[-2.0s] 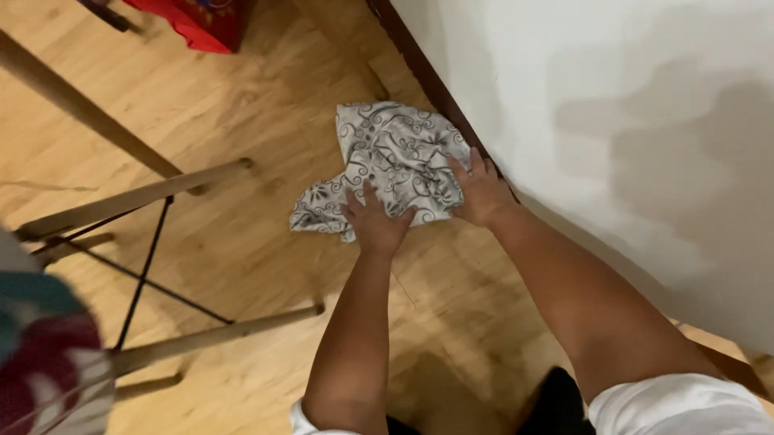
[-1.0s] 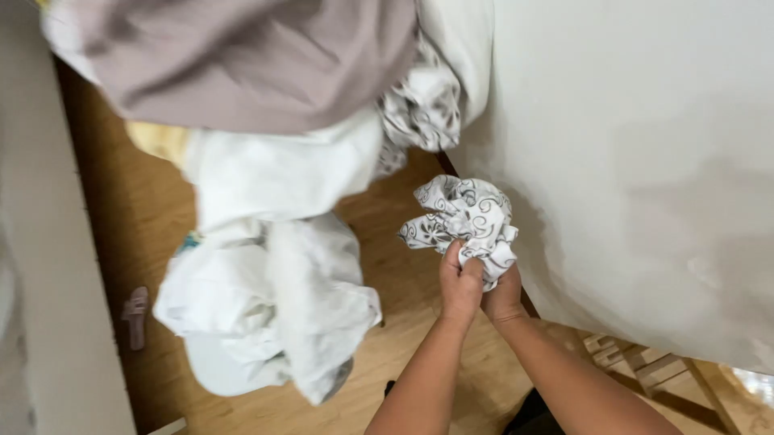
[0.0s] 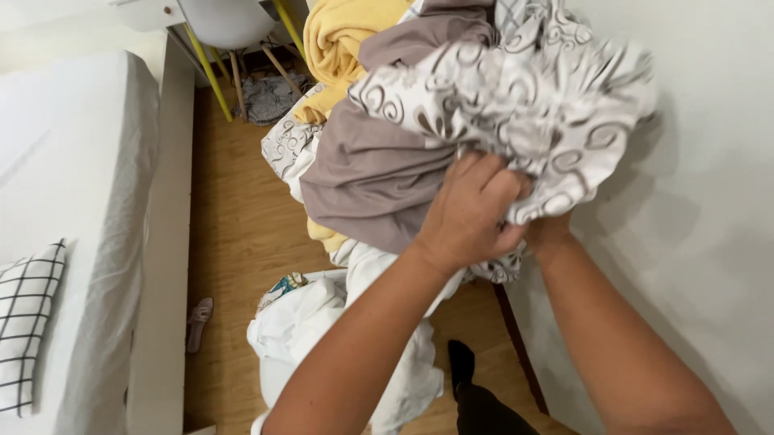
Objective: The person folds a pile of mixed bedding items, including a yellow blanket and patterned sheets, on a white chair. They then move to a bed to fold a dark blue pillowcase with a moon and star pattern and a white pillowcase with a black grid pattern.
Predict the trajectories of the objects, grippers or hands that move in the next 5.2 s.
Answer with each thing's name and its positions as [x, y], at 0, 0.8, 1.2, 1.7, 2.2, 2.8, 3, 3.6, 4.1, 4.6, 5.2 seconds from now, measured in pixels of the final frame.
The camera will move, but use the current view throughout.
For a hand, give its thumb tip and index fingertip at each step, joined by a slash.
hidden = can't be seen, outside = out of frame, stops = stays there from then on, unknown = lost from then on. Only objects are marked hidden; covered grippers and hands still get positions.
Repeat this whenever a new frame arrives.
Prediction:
white cloth with gray swirl pattern: [532, 115] [376, 6] [329, 45] hidden hidden hidden hidden hidden hidden hidden hidden
left hand: [513, 215]/[516, 190] [396, 121]/[364, 57] [292, 191]/[217, 146] [123, 368]/[16, 371] [56, 387]/outside outside outside outside outside outside outside
right hand: [516, 135]/[551, 103] [399, 6]/outside [288, 172]/[243, 150] [143, 303]/[63, 314] [36, 341]/outside outside outside outside outside outside outside

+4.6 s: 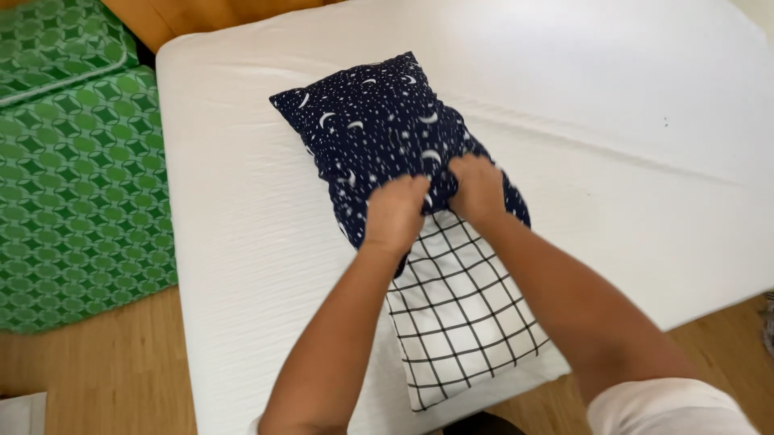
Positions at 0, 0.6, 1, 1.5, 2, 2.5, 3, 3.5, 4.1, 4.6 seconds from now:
navy moon and star pillow: [393, 151] [425, 247] [426, 253] [436, 240] [420, 228] [408, 226] [411, 235] [412, 239] [418, 249] [420, 251]
left hand: [414, 205]/[422, 195] [451, 357]/[448, 321] [460, 211]/[443, 185] [438, 197]/[416, 176] [392, 180]/[376, 162] [414, 168]/[398, 143] [398, 190]/[388, 164] [375, 188]/[353, 168] [406, 228]/[385, 209] [425, 241]/[398, 220]
right hand: [448, 194]/[453, 181] [521, 334]/[512, 287] [469, 175]/[482, 147] [450, 195]/[467, 170] [428, 186]/[410, 160] [390, 201]/[383, 167] [420, 201]/[406, 172] [420, 175]/[423, 152] [431, 230]/[438, 205] [454, 208]/[471, 176]

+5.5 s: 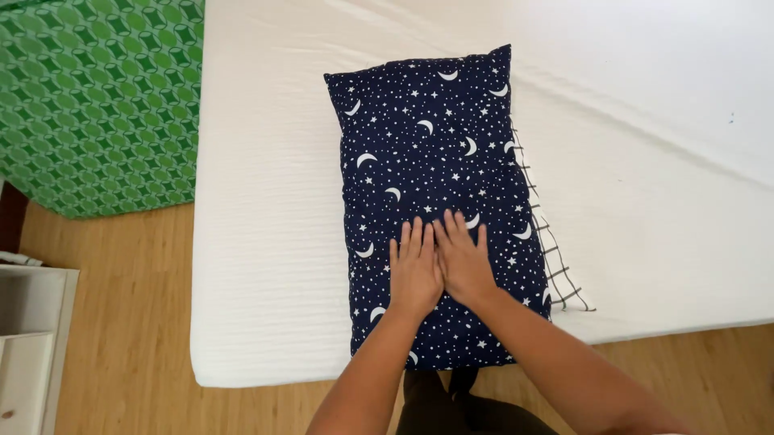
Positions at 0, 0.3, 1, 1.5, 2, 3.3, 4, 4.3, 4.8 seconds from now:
navy moon and star pillow: [438, 211] [445, 209] [448, 199] [469, 139] [473, 182] [440, 177] [450, 201] [459, 212] [469, 217]
left hand: [432, 248]/[417, 221] [398, 277]/[382, 254] [398, 260]/[381, 268] [380, 179]/[353, 173] [479, 188]/[458, 153] [429, 120]/[421, 98] [427, 156]/[415, 133] [448, 224]/[444, 198] [442, 276]/[429, 249]
right hand: [440, 245]/[446, 215] [483, 264]/[491, 236] [514, 236]/[521, 241] [590, 125]/[585, 121] [552, 150]/[589, 109] [426, 142]/[434, 116] [469, 150]/[478, 131] [478, 227]/[486, 201] [526, 269]/[533, 240]

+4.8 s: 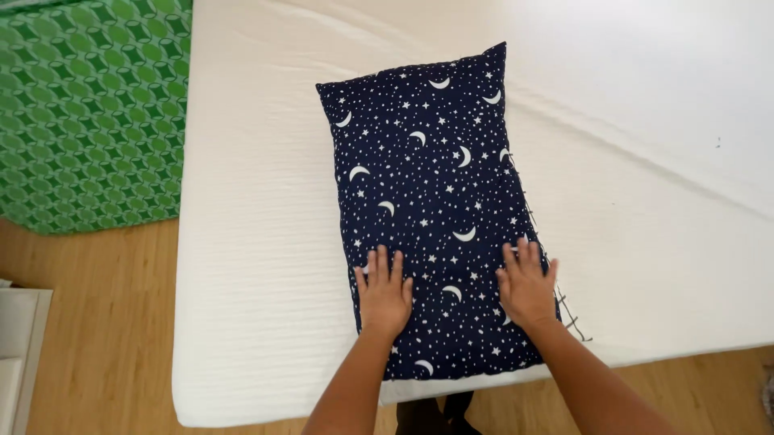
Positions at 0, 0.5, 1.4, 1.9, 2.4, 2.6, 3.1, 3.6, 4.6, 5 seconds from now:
navy moon and star pillow: [435, 217] [436, 208] [443, 177] [434, 102] [453, 228] [446, 238] [451, 258] [466, 249] [312, 269] [319, 296]
left hand: [409, 278]/[396, 251] [396, 304]/[378, 278] [495, 138]/[489, 42] outside [455, 347]/[434, 352] [444, 279]/[426, 289] [465, 280]/[449, 244] [418, 276]/[389, 281] [243, 297]/[247, 283] [296, 346]/[292, 315]
right hand: [494, 269]/[499, 239] [530, 287]/[552, 267] [515, 220]/[485, 231] [515, 76]/[501, 101] [478, 186]/[507, 154] [447, 202]/[468, 166] [467, 246]/[482, 216] [537, 240]/[548, 241] [423, 174]/[432, 164] [382, 315]/[399, 286]

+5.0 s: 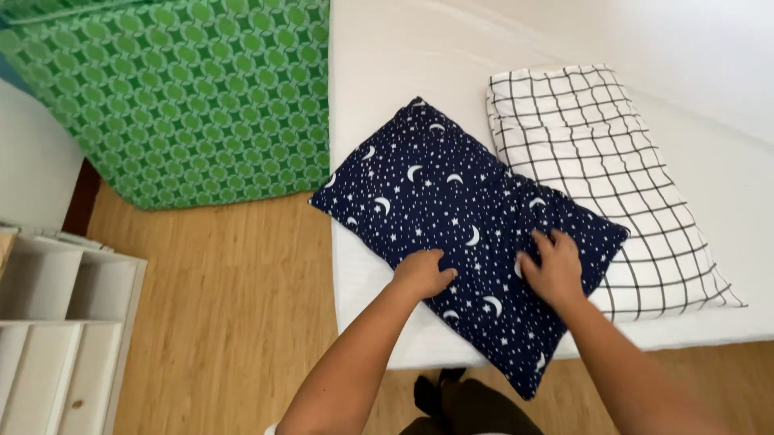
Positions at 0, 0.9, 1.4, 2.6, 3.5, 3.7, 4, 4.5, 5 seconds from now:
navy moon and star pillow: [466, 236] [488, 268] [488, 243] [249, 22] outside outside outside outside outside
left hand: [455, 273]/[439, 253] [390, 168]/[357, 148] [363, 152]/[362, 156] outside outside outside outside outside outside
right hand: [521, 254]/[535, 231] [562, 317]/[582, 334] [599, 279]/[606, 284] outside outside outside outside outside outside

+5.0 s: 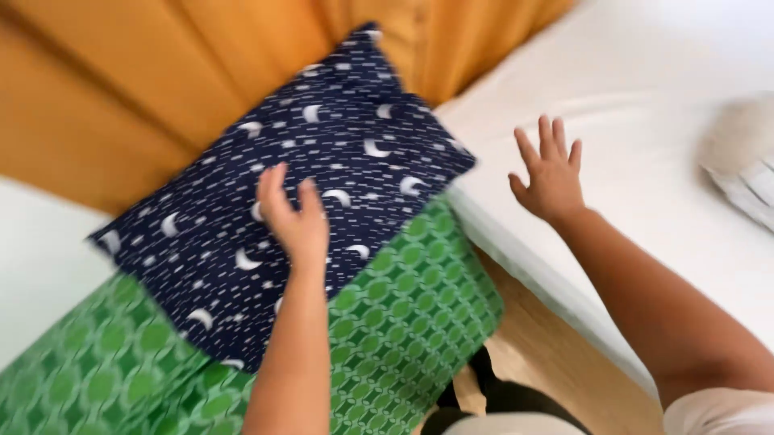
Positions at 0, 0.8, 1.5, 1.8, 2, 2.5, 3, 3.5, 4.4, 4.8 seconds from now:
white pillow with black grid: [747, 163] [747, 163] [747, 163] [747, 163] outside outside outside outside outside outside
left hand: [308, 186]/[281, 169] [710, 243]/[706, 218] [736, 220]/[728, 204] [701, 194]/[698, 185] [707, 188]/[700, 178] [705, 242]/[697, 243] outside [773, 341]/outside outside [730, 305]/[717, 301]
right hand: [511, 179]/[518, 132] outside outside outside [750, 205]/[769, 192] [720, 211]/[739, 220] outside outside outside outside

